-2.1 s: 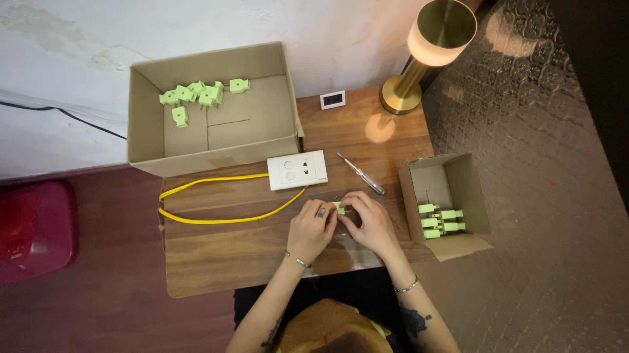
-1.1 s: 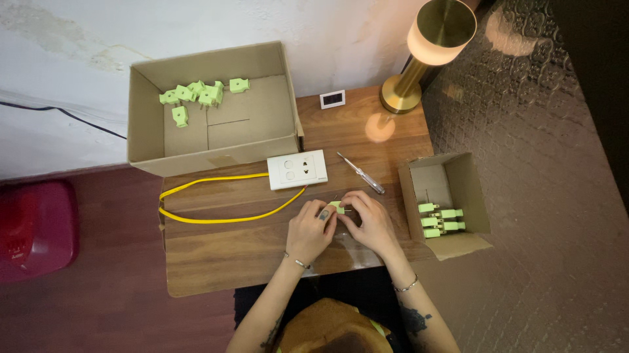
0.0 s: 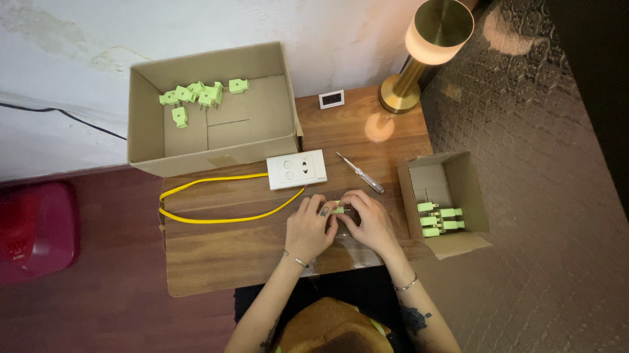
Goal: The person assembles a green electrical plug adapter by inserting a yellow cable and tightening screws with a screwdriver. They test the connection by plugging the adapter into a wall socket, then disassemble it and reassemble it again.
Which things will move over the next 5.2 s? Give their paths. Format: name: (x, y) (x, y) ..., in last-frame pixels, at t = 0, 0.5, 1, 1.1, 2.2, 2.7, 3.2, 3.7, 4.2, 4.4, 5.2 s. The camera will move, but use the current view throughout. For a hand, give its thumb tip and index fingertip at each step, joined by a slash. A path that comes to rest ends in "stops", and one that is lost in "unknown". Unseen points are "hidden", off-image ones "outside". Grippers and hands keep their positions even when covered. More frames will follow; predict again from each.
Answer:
clear-handled tester screwdriver: (360, 173) (360, 173) (360, 173) (360, 173) (354, 168) (354, 163) (375, 203) (355, 193) (349, 191) (347, 193) (355, 170)
right hand: (341, 216)/(342, 206) (339, 216)/(340, 206) (339, 216)/(339, 206) (339, 216)/(340, 206) (351, 185)/(352, 178) (354, 175)/(346, 165) (350, 194)/(347, 192) (334, 202)/(337, 200) (332, 202)/(335, 201) (331, 203)/(334, 202) (359, 185)/(362, 172)

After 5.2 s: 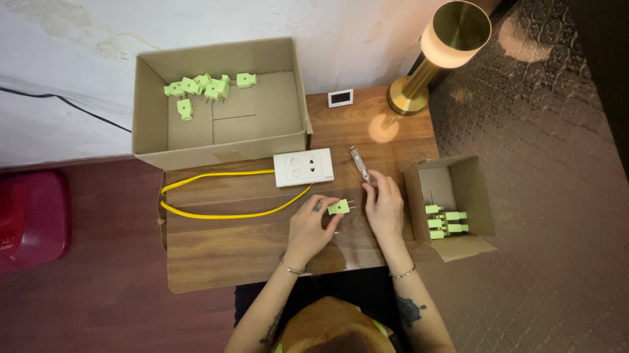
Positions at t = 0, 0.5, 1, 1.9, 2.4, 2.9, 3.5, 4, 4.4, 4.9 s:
green electrical plug: (339, 207) (339, 207) (339, 208) (331, 199) stops
left hand: (341, 216)/(337, 204) (343, 216)/(338, 204) (339, 218)/(339, 204) (328, 209)/(329, 197) (328, 202)/(327, 193) (329, 202)/(328, 195) (333, 207)/(333, 198) (333, 208)/(334, 197) (328, 203)/(329, 195) (328, 202)/(329, 195)
right hand: (365, 185)/(369, 172) (365, 184)/(370, 178) (349, 212)/(346, 198) (354, 197)/(348, 187) (344, 198)/(342, 196) (345, 197)/(345, 197) (339, 202)/(342, 202) (338, 202)/(344, 199) (353, 174)/(360, 161) (357, 173)/(361, 155)

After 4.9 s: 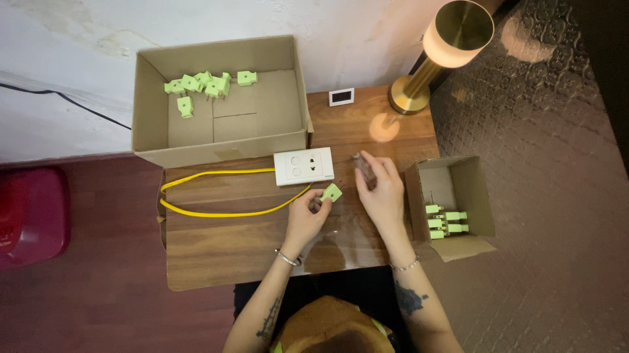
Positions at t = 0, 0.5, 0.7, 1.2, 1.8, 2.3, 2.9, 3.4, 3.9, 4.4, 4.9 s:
clear-handled tester screwdriver: (367, 172) (369, 208) (363, 210) (360, 207) (358, 210) stops
right hand: (358, 172)/(362, 154) (371, 214)/(376, 207) (365, 215)/(368, 210) (364, 214)/(367, 209) (362, 219)/(363, 215) (363, 223)/(372, 220) (365, 223)/(368, 212) stops

